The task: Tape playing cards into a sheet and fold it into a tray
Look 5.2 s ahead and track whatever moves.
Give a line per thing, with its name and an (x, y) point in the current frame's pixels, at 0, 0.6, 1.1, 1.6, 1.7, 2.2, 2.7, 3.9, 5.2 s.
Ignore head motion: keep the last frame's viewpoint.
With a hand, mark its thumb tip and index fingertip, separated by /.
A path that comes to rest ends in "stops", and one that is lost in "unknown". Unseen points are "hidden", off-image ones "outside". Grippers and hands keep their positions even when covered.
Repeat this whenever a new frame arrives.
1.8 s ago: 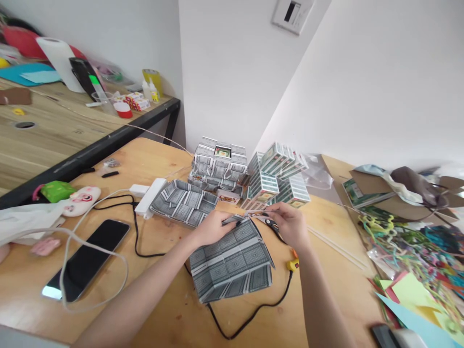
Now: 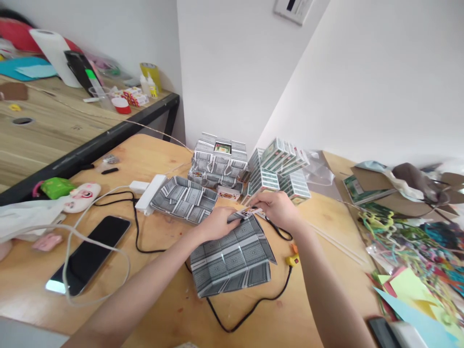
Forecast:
grey playing-card tray: (233, 255) (233, 256) (234, 254) (236, 253) (236, 251) (235, 251) (235, 253) (240, 253) (236, 264)
single playing card: (251, 210) (251, 212) (248, 209) (249, 206) (248, 205) (244, 208) (241, 210) hidden (238, 214)
left hand: (240, 220)/(244, 218) (243, 222)/(245, 221) (240, 219)/(243, 217) (239, 216)/(246, 208) (238, 215)/(246, 205) (236, 216)/(243, 208) (235, 215)/(238, 215) (236, 223)/(237, 211) (231, 214)/(232, 215)
right hand: (259, 203)/(250, 208) (260, 203)/(252, 208) (253, 206)/(245, 208) (262, 201)/(256, 194) (264, 205)/(257, 199) (252, 211)/(249, 201) (249, 213)/(243, 204) (240, 234)/(232, 207) (259, 218)/(256, 220)

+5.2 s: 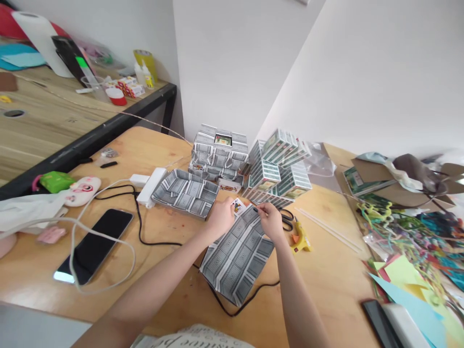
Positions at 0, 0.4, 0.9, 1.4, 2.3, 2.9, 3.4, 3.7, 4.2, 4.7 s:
right hand: (260, 210)/(257, 211) (256, 208)/(252, 209) (245, 209)/(239, 209) stops

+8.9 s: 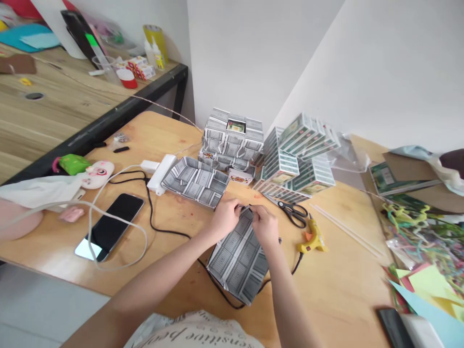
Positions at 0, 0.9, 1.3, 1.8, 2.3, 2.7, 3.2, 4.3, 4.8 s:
grey playing-card tray: (239, 257) (239, 258) (239, 259) (240, 260) (240, 253) (240, 253) (248, 249) (247, 241) (243, 241)
left hand: (239, 209)/(245, 207) (239, 209)/(244, 211) (240, 210)/(243, 211) (241, 211)/(248, 211) (247, 203)/(250, 210) (251, 210)/(251, 204) (255, 219)/(258, 215) (250, 202)/(256, 199) (251, 195)/(252, 198)
right hand: (257, 213)/(249, 211) (254, 211)/(251, 211) (254, 211)/(251, 210) (253, 213)/(250, 212) (258, 209)/(254, 208) (263, 211)/(257, 208) (271, 217)/(269, 221) (266, 206)/(261, 201) (265, 206)/(260, 203)

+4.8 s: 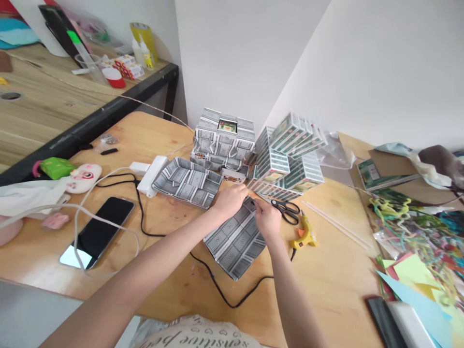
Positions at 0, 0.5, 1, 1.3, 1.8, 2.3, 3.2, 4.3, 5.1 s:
grey playing-card tray: (237, 241) (237, 243) (236, 243) (237, 245) (237, 246) (237, 248) (237, 248) (236, 246) (246, 248)
left hand: (244, 195)/(245, 198) (244, 196)/(245, 199) (243, 197)/(244, 199) (239, 197)/(246, 196) (236, 204)/(242, 196) (234, 206)/(244, 199) (234, 206)/(243, 197) (235, 203)/(242, 197) (242, 208)/(251, 200)
right hand: (258, 204)/(253, 202) (259, 206)/(251, 201) (259, 207)/(251, 200) (258, 207)/(251, 199) (257, 209)/(248, 200) (254, 212)/(247, 203) (250, 207)/(243, 202) (254, 207)/(251, 205) (260, 214)/(254, 203)

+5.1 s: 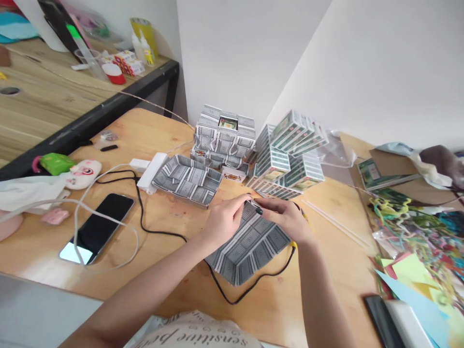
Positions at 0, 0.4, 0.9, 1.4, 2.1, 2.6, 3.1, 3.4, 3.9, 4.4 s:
grey playing-card tray: (246, 245) (245, 248) (239, 250) (237, 249) stops
left hand: (242, 205)/(252, 197) (244, 207)/(252, 198) (240, 204)/(247, 198) (236, 205)/(242, 203) (237, 207)/(241, 205) (238, 206)/(242, 204) stops
right hand: (260, 211)/(254, 200) (259, 213)/(254, 203) (256, 209)/(247, 200) (255, 212)/(245, 201) (252, 212)/(244, 204) (252, 211)/(246, 206) (255, 211)/(247, 206) (254, 210)/(246, 204) (251, 209)/(244, 205) (253, 209)/(251, 206)

